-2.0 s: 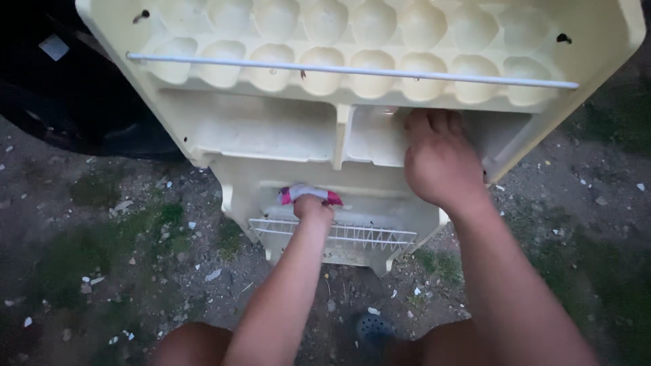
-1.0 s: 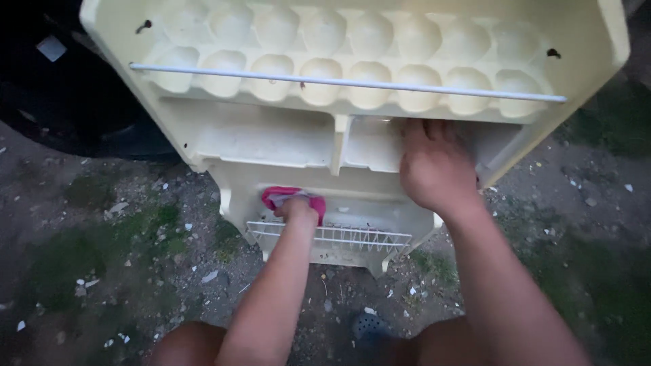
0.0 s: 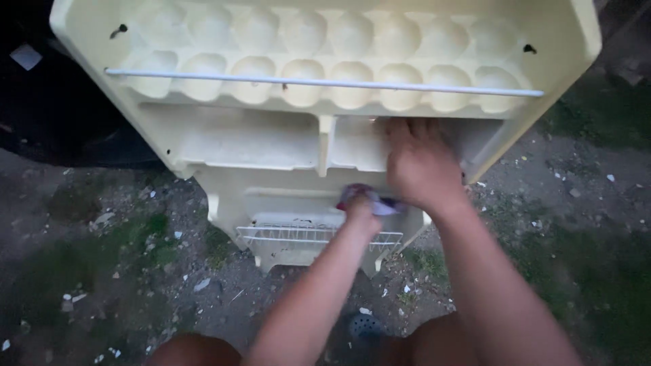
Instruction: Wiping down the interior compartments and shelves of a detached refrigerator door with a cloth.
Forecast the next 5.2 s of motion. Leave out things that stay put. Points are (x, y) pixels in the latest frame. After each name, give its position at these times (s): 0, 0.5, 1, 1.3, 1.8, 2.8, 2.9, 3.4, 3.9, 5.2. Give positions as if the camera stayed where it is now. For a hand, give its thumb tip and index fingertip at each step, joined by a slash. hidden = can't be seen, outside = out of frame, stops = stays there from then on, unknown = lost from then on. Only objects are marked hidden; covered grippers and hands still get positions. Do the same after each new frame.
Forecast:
pink and white cloth: (368, 200) (408, 201) (455, 202) (417, 235) (240, 170) (270, 149) (269, 147) (211, 149) (221, 182) (240, 213)
left hand: (350, 189)/(352, 187) (440, 212)/(430, 200) (452, 220)/(443, 196) (411, 215)/(407, 201) (267, 187)/(245, 171) (293, 182)/(290, 169) (298, 183)/(289, 164) (248, 197)/(223, 148) (206, 204)/(229, 181) (263, 234)/(257, 227)

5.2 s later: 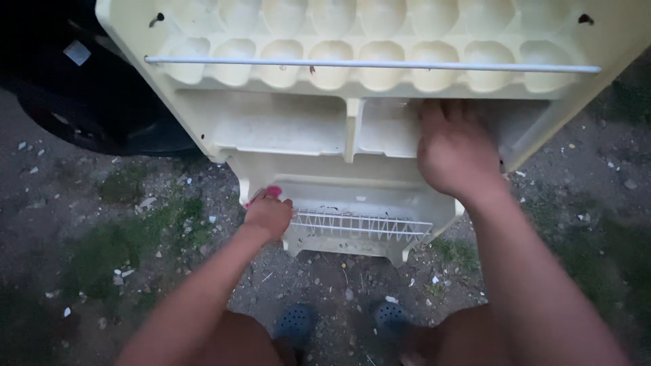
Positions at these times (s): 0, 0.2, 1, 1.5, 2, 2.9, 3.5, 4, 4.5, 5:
pink and white cloth: (267, 194) (291, 209) (414, 229) (310, 207) (338, 172) (271, 118) (259, 117) (282, 172) (268, 194) (177, 180)
white wire rack: (351, 226) (351, 222) (348, 212) (352, 215) (347, 224) stops
left hand: (289, 215)/(284, 208) (288, 211)/(290, 207) (408, 233)/(402, 231) (310, 218)/(302, 210) (284, 162)/(299, 154) (328, 142)/(310, 124) (304, 135)/(290, 127) (281, 193)/(289, 184) (283, 207)/(281, 201) (183, 199)/(176, 189)

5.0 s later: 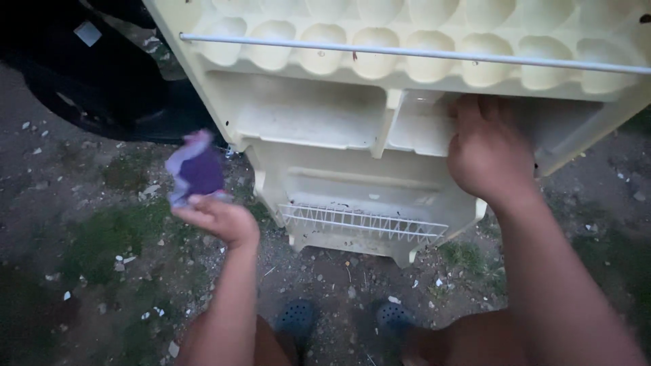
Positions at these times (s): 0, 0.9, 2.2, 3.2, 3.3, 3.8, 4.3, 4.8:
pink and white cloth: (195, 171) (279, 171) (334, 135) (461, 134) (457, 135) (445, 140) (440, 129) (451, 120)
left hand: (201, 190)/(193, 180) (304, 178)/(291, 168) (310, 148)/(300, 117) (326, 154)/(305, 118) (328, 153)/(306, 119) (326, 152)/(305, 118) (323, 152)/(307, 117) (324, 152)/(311, 117)
right hand: (462, 137)/(460, 110) (465, 139)/(460, 113) (468, 142)/(461, 122) (449, 158)/(458, 134) (448, 153)/(461, 120) (432, 168)/(439, 125) (415, 170)/(417, 126) (405, 148)/(417, 113)

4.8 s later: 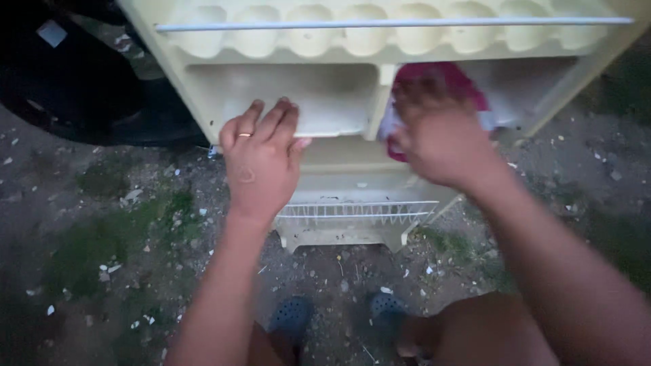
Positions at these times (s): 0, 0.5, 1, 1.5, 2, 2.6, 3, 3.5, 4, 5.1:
pink and white cloth: (432, 104) (455, 114) (459, 119) (439, 127) (424, 114) (469, 158) (459, 180) (469, 165) (477, 119) (422, 118)
left hand: (309, 143)/(293, 108) (311, 136)/(297, 118) (304, 129)/(297, 102) (299, 127)/(296, 100) stops
right hand: (389, 135)/(399, 99) (423, 148)/(424, 119) (430, 157)/(430, 130) (425, 171)/(416, 122) (397, 155)/(396, 123) (455, 192)/(442, 166) (438, 209)/(442, 192) (452, 199)/(446, 173) (442, 140)/(459, 111) (396, 138)/(393, 116)

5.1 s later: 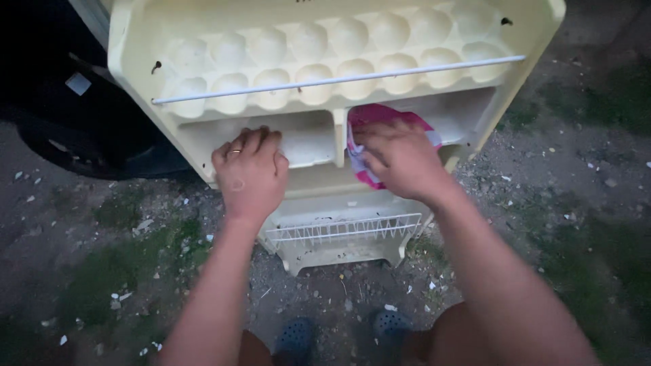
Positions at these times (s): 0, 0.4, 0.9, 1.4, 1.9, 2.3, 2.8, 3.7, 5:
pink and white cloth: (387, 138) (421, 116) (400, 137) (393, 133) (404, 132) (399, 134) (407, 135) (393, 141) (386, 139)
right hand: (366, 157)/(362, 139) (453, 81)/(435, 63) (412, 116)/(403, 108) (353, 152)/(353, 130) (377, 152)/(379, 126) (360, 156)/(363, 131) (376, 148)/(383, 131) (379, 164)/(377, 144) (363, 177)/(357, 144)

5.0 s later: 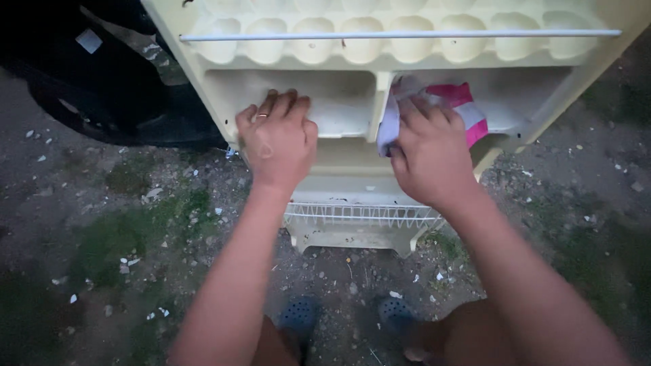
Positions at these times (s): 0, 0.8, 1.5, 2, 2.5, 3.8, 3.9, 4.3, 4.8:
pink and white cloth: (429, 114) (442, 115) (469, 161) (471, 153) (467, 176) (454, 180) (448, 187) (448, 191) (455, 185)
right hand: (397, 154)/(396, 117) (426, 155)/(409, 109) (444, 192)/(438, 174) (451, 185)/(460, 171) (460, 192)/(460, 179) (465, 176)/(472, 164) (452, 187)/(463, 175) (446, 193)/(447, 181) (447, 189)/(454, 181)

